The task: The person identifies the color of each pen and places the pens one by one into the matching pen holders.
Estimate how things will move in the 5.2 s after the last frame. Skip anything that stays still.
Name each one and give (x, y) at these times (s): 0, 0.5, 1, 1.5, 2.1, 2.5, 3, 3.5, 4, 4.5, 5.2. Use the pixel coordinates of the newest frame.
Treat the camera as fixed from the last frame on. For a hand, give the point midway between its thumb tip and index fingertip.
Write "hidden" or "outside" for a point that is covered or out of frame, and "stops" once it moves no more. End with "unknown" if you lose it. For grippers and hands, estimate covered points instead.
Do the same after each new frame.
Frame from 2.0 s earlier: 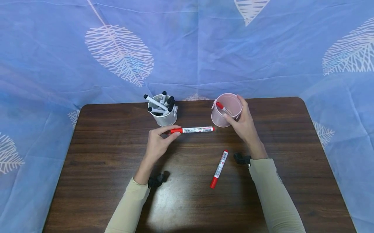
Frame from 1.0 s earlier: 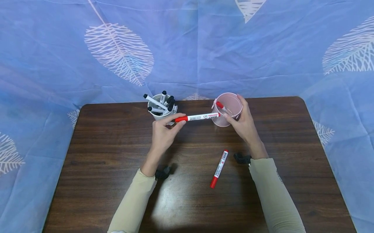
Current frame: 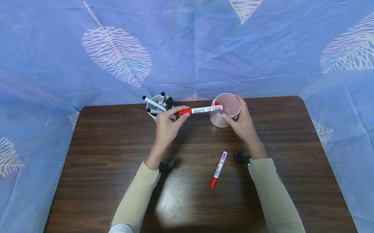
red-capped white marker: (201, 110) (204, 107) (208, 105) (209, 106) (213, 106) (216, 107) (227, 105) stops
left hand: (193, 110) (198, 107) (201, 104) (203, 103) (210, 102) (213, 102) (217, 100) (218, 106) (219, 123) (221, 133) (225, 148)

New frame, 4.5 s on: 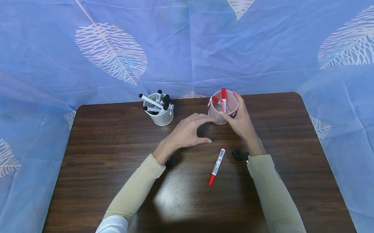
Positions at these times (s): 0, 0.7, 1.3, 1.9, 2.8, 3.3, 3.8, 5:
red-capped white marker: (217, 167) (217, 167) (217, 167) (218, 167) (210, 153) (207, 146) (204, 140) (201, 131)
left hand: (218, 130) (223, 146) (226, 154) (227, 162) (219, 154) (213, 146) (210, 140) (205, 132)

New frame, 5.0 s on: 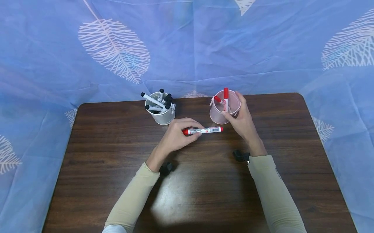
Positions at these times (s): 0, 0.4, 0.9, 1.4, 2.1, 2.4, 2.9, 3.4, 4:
red-capped white marker: (203, 131) (203, 124) (204, 116) (209, 105) (213, 100) (215, 102) (217, 103) (223, 110) (223, 110)
left hand: (207, 131) (207, 124) (207, 117) (212, 106) (217, 100) (219, 103) (223, 100) (227, 98) (219, 103)

